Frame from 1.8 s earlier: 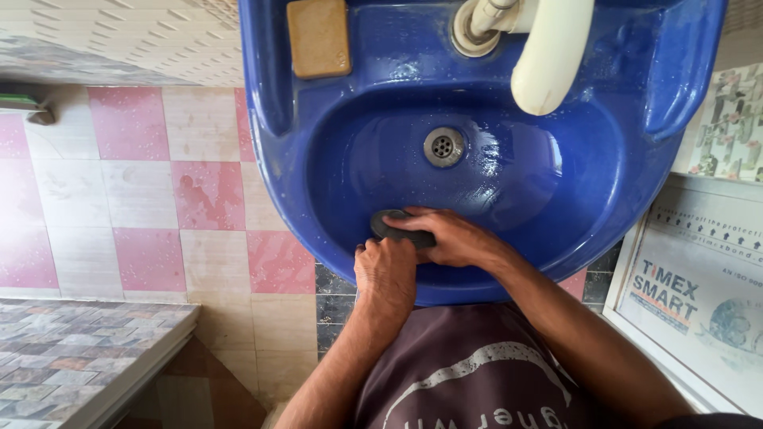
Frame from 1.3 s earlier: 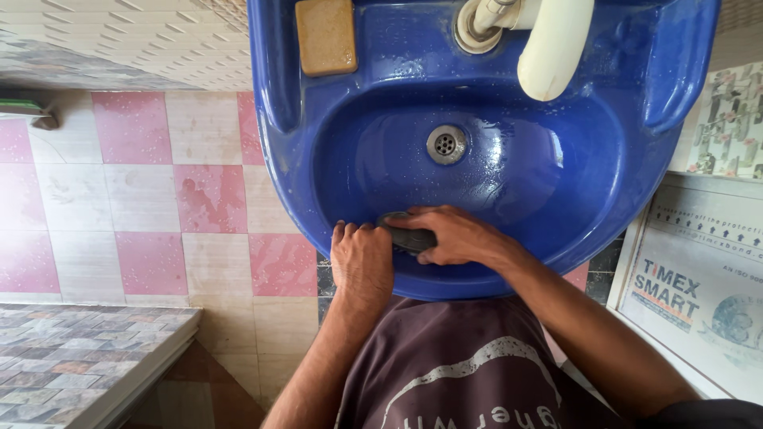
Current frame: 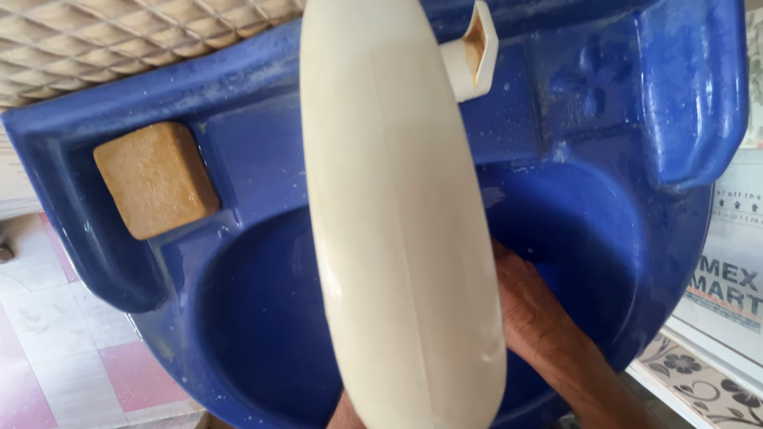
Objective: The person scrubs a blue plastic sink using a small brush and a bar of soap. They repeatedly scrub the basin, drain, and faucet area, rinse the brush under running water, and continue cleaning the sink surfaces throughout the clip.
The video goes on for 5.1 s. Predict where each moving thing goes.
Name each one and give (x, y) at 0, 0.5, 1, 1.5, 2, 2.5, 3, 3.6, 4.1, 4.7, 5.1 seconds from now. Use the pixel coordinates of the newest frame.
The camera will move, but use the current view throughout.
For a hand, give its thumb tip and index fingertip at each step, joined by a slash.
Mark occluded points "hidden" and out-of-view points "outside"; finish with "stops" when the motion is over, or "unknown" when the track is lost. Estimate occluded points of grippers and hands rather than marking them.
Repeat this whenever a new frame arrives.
grey scrub brush with red and white bristles: hidden hidden (493, 234) (502, 260) (526, 210) (514, 205) (511, 241) (499, 275) (459, 279) (457, 252) (463, 343)
left hand: (436, 276)/(402, 240) (435, 276)/(410, 227) (482, 303)/(478, 239) (495, 307)/(499, 233) (503, 259)/(516, 194) (495, 242)/(516, 184) (486, 283)/(514, 225) (490, 303)/(511, 257) (461, 298)/(462, 237) (454, 254)/(467, 202) (465, 357)/(477, 304)
right hand: (459, 279)/(451, 238) (444, 238)/(436, 216) (496, 259)/(494, 228) (527, 264)/(523, 243) (550, 234)/(539, 196) (549, 248)/(538, 214) (552, 257)/(533, 225) (534, 297)/(510, 234) (470, 307)/(474, 260) (471, 258)/(474, 220) (475, 373)/(487, 308)

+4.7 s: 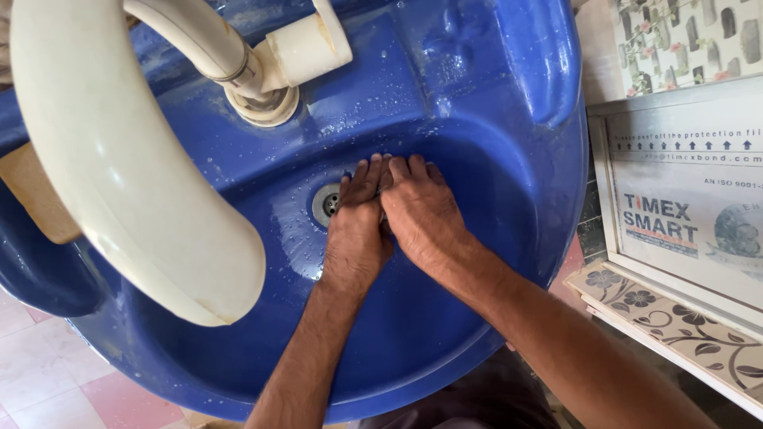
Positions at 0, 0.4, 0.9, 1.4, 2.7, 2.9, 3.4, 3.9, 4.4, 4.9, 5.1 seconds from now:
grey scrub brush with red and white bristles: (384, 212) (400, 297) (394, 261) hidden (392, 251) (383, 216) (392, 235) (393, 239) (395, 243) (395, 248) (394, 251)
left hand: (382, 215)/(382, 161) (403, 309)/(408, 258) (390, 273)/(395, 233) (382, 219)/(389, 163) (384, 282)/(398, 234) (380, 257)/(387, 202) (377, 278)/(389, 220) (376, 209)/(372, 158) (388, 284)/(399, 222) (381, 243)/(383, 192) (384, 251)/(389, 208)
right hand: (399, 216)/(396, 179) (414, 322)/(420, 262) (413, 271)/(414, 248) (399, 202)/(396, 157) (417, 274)/(402, 222) (401, 243)/(394, 193) (408, 270)/(407, 215) (392, 200)/(376, 156) (416, 273)/(406, 220) (406, 232)/(389, 188) (409, 236)/(392, 189)

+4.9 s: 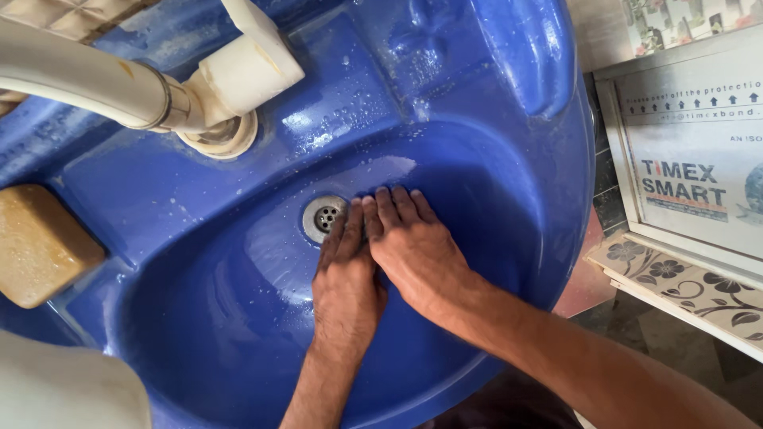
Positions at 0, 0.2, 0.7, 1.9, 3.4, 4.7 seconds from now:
grey scrub brush with red and white bristles: (385, 265) (385, 268) (385, 274) (307, 305) hidden (39, 350)
left hand: (371, 260)/(367, 207) (375, 268)/(375, 222) (391, 291)/(389, 247) outside/(43, 285) unknown
right hand: (397, 246)/(374, 201) (400, 249)/(378, 201) (397, 288)/(383, 225) outside/(333, 203) unknown

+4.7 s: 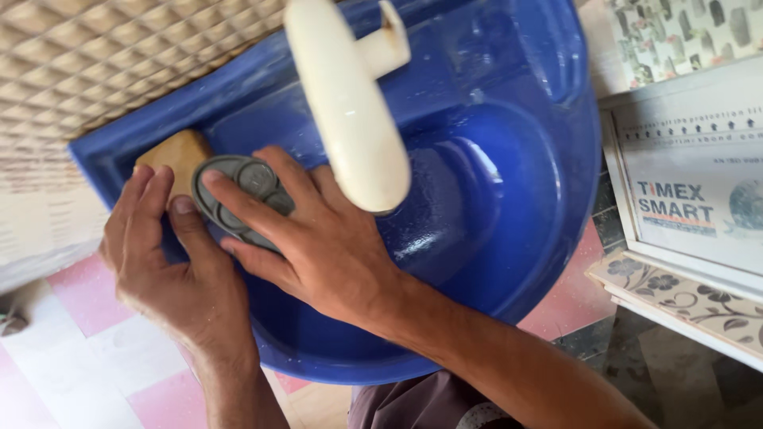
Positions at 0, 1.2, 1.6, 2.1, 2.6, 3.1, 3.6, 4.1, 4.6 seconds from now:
grey scrub brush with red and white bristles: (247, 203) (194, 167) (197, 167) (236, 230) (463, 296) (379, 79) (317, 151) (376, 79) (387, 13)
left hand: (180, 203)/(161, 169) (200, 190)/(138, 174) (209, 184)/(141, 170) (209, 193)/(121, 172) (308, 158)/(301, 96) (335, 173)/(344, 127) (332, 209)/(324, 139) (332, 178)/(297, 79) (349, 121)/(293, 12)
right hand: (232, 257)/(215, 183) (190, 214)/(152, 156) (195, 212)/(166, 152) (213, 291)/(200, 192) (414, 354)/(470, 241) (310, 197)/(309, 50) (284, 262)/(265, 116) (343, 201)/(327, 20) (401, 31)/outside

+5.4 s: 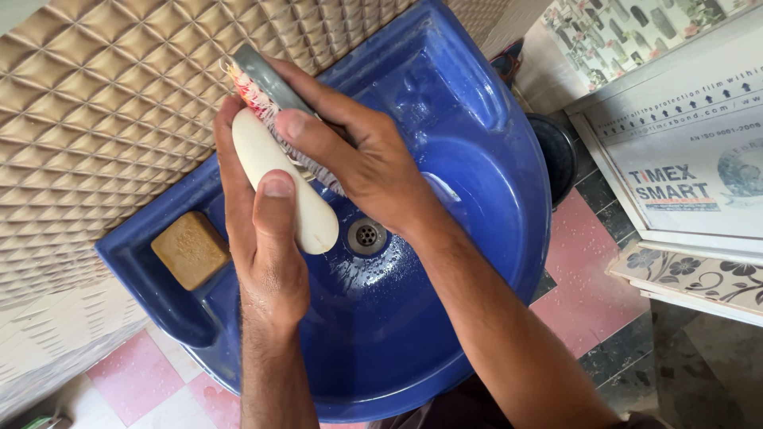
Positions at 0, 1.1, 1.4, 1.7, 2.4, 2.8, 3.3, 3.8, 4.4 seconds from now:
grey scrub brush with red and white bristles: (288, 117) (299, 122) (307, 152) (306, 139) (263, 216) (207, 227) (238, 240) (245, 140) hidden
left hand: (273, 180)/(229, 105) (294, 184)/(243, 107) (299, 179)/(227, 122) (262, 170)/(238, 116) (224, 206)/(230, 157) (197, 182)/(199, 157) (188, 209)/(206, 140) (272, 159)/(247, 139) (226, 153)/(228, 115)
right hand: (290, 127)/(278, 70) (296, 125)/(280, 86) (303, 168)/(290, 115) (302, 164)/(295, 115) (259, 130)/(247, 99) (176, 149)/(159, 139) (208, 125)/(200, 121) (206, 140)/(214, 130) (230, 146)/(223, 129)

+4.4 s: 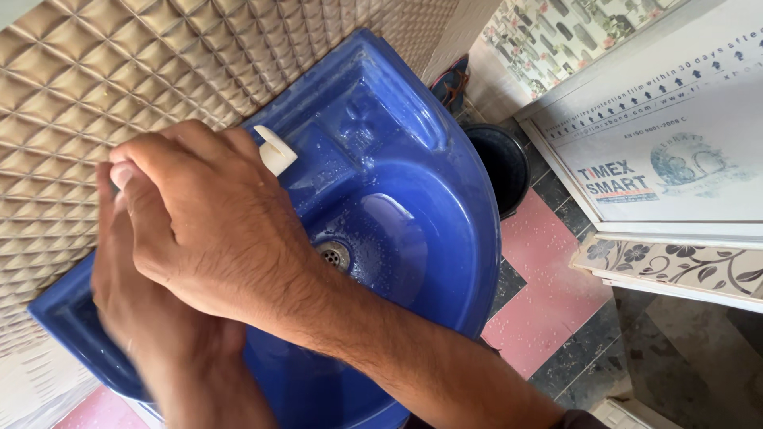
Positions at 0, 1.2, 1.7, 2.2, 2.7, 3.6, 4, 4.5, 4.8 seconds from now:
grey scrub brush with red and white bristles: hidden hidden (154, 268) (118, 185) (186, 194) (232, 231) (228, 313) (238, 299) (228, 204)
left hand: (131, 198)/(138, 155) (140, 205)/(164, 186) (105, 232)/(102, 181) (40, 260)/(72, 181) (67, 251)/(147, 170) (274, 304)/(166, 178) (262, 266)/(158, 184) (230, 215)/(183, 172) (182, 172)/(176, 150)
right hand: (132, 190)/(130, 172) (111, 201)/(114, 120) (121, 190)/(133, 132) (106, 296)/(92, 194) (208, 264)/(184, 185) (241, 322)/(222, 211) (259, 364)/(188, 315) (279, 346)/(214, 301) (242, 251)/(222, 187)

